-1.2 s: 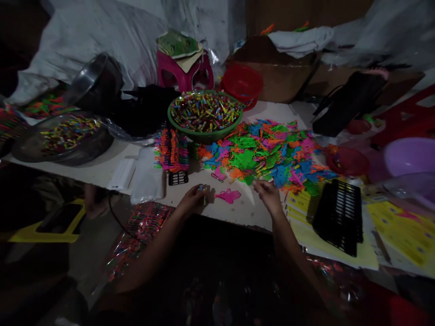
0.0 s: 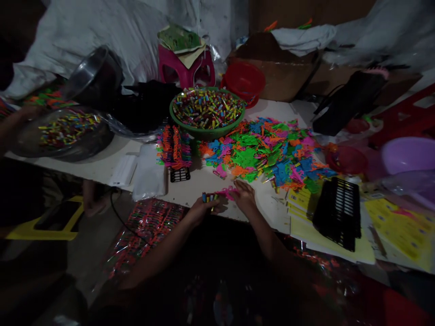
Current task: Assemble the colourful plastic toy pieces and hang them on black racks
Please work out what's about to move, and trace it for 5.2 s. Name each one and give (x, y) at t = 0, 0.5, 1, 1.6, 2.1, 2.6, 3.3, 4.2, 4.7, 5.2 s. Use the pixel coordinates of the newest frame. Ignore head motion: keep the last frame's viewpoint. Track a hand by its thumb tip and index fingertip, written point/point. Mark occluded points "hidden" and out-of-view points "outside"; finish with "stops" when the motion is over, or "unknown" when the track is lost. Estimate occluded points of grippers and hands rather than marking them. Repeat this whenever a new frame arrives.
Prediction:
bunch of small metallic toy barrels: (210, 197) (220, 200) (224, 205) (219, 184) (212, 191) (218, 198) (224, 203) (227, 206) (229, 188) (216, 190)
pink plastic toy gun: (229, 192) (241, 193) (245, 197) (268, 186) stops
green plastic toy gun: (249, 177) (249, 177) (249, 177) (242, 182) (238, 207) (252, 199) (254, 199) (248, 193) (285, 194) (285, 194)
orange plastic toy gun: (238, 170) (238, 170) (238, 170) (238, 170) (238, 170) (238, 170) (238, 170) (238, 170) (238, 170) (233, 195)
left hand: (221, 201)/(220, 198) (232, 204)/(231, 198) (238, 209)/(239, 205) (224, 183)/(223, 177) (219, 194)/(217, 188) (229, 201)/(229, 197) (234, 205)/(235, 199) (239, 205)/(241, 197) (235, 187)/(232, 191) (225, 193)/(225, 193)
right hand: (228, 192)/(230, 187) (237, 192)/(234, 194) (239, 197)/(233, 201) (236, 193)/(239, 185) (236, 200)/(243, 199) (244, 202)/(246, 199) (250, 192)/(250, 195) (248, 187)/(248, 189) (244, 178)/(244, 171) (237, 197)/(230, 196)

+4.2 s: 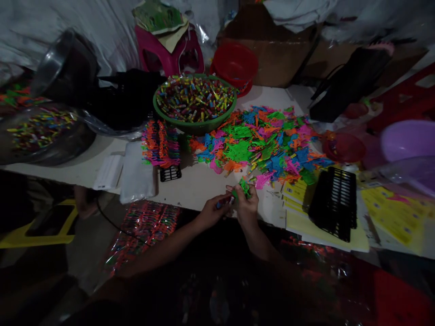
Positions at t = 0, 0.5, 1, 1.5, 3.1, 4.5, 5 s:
bunch of small metallic toy barrels: (221, 204) (223, 184) (208, 188) (216, 188) (208, 169) (216, 192) (218, 195)
green plastic toy gun: (241, 189) (281, 187) (281, 187) (281, 187) hidden hidden hidden
orange plastic toy gun: (232, 167) (232, 167) (226, 193) (235, 185) hidden hidden hidden
left hand: (232, 203)/(235, 193) (228, 183)/(226, 187) (218, 191)/(219, 190) (223, 190)/(219, 189) (222, 171)/(216, 167) (228, 193)/(231, 192) (230, 194)/(231, 194)
right hand: (241, 183)/(242, 185) (238, 173)/(238, 165) (231, 194)/(224, 193) (233, 186)/(231, 184) (264, 169)/(271, 166) (236, 189)/(232, 186) (237, 190)/(232, 188)

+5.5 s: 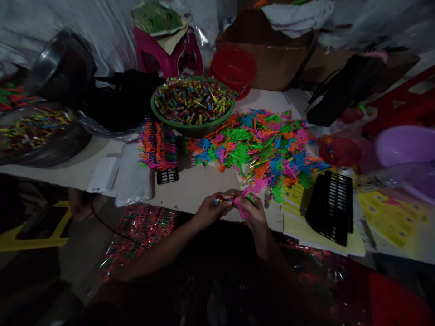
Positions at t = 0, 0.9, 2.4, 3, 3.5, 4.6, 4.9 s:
bunch of small metallic toy barrels: (218, 201) (209, 190) (204, 181) (202, 167) (221, 189) (216, 191) (218, 194)
pink plastic toy gun: hidden hidden hidden hidden (238, 187) (257, 181) (242, 190)
left hand: (232, 202)/(234, 199) (224, 188)/(224, 185) (213, 179)/(213, 173) (204, 170)/(204, 158) (230, 190)/(231, 186) (229, 191)/(227, 192) (231, 196)/(229, 194)
right hand: (237, 197)/(235, 194) (283, 166)/(288, 171) (265, 174)/(274, 168) (242, 171)/(246, 168) (239, 185)/(240, 188) (239, 186)/(240, 188) (232, 189)/(231, 191)

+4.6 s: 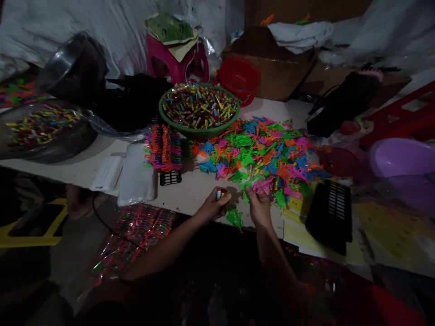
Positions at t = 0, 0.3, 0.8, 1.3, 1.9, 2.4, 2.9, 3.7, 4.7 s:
bunch of small metallic toy barrels: (220, 195) (222, 197) (227, 196) (226, 207) (222, 198) (228, 203) (236, 207) hidden hidden
pink plastic toy gun: (260, 187) (246, 195) (246, 189) hidden hidden hidden hidden hidden hidden
green plastic toy gun: (235, 217) (235, 217) (235, 217) (235, 219) (256, 201) (245, 205) (247, 202) hidden hidden
handful of small metallic toy barrels: hidden hidden hidden hidden hidden hidden hidden (228, 111) (237, 158)
left hand: (233, 195)/(230, 196) (235, 200)/(232, 198) (230, 199)/(228, 190) (239, 211)/(236, 206) (236, 201)/(229, 196) (238, 208)/(238, 204) (236, 211)/(237, 196) (222, 176)/(214, 160) (218, 180)/(216, 169)
right hand: (243, 190)/(243, 193) (236, 193)/(234, 195) (241, 183)/(242, 185) (235, 228)/(233, 215) (260, 199)/(255, 201) (247, 200)/(241, 197) (254, 194)/(248, 194) (222, 111)/(229, 102) (237, 157)/(237, 151)

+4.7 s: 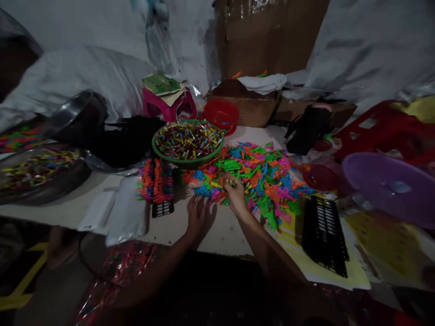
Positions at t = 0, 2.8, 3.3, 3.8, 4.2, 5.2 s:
handful of small metallic toy barrels: (224, 183) hidden hidden (211, 225) (207, 217) (204, 221)
green plastic toy gun: hidden hidden (224, 214) (218, 227) (222, 216) (228, 222)
right hand: (224, 182)/(224, 176) (220, 209)/(225, 198) (227, 221)/(225, 211) (221, 235)/(219, 226) (237, 221)/(235, 212) (226, 223)/(224, 219)

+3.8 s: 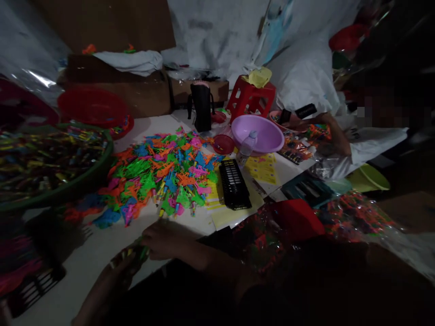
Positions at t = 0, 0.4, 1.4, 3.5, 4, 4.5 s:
handful of small metallic toy barrels: (122, 258) (113, 253) (105, 264) hidden (97, 246) (106, 250)
green plastic toy gun: (141, 250) (136, 237) (145, 238) hidden hidden hidden
pink plastic toy gun: hidden hidden hidden hidden (132, 213) (136, 237)
left hand: (137, 259)/(135, 254) (129, 248)/(122, 246) (122, 253)/(125, 249) unknown
right hand: (148, 255)/(142, 247) (154, 231)/(151, 222) (142, 241)/(141, 238) unknown

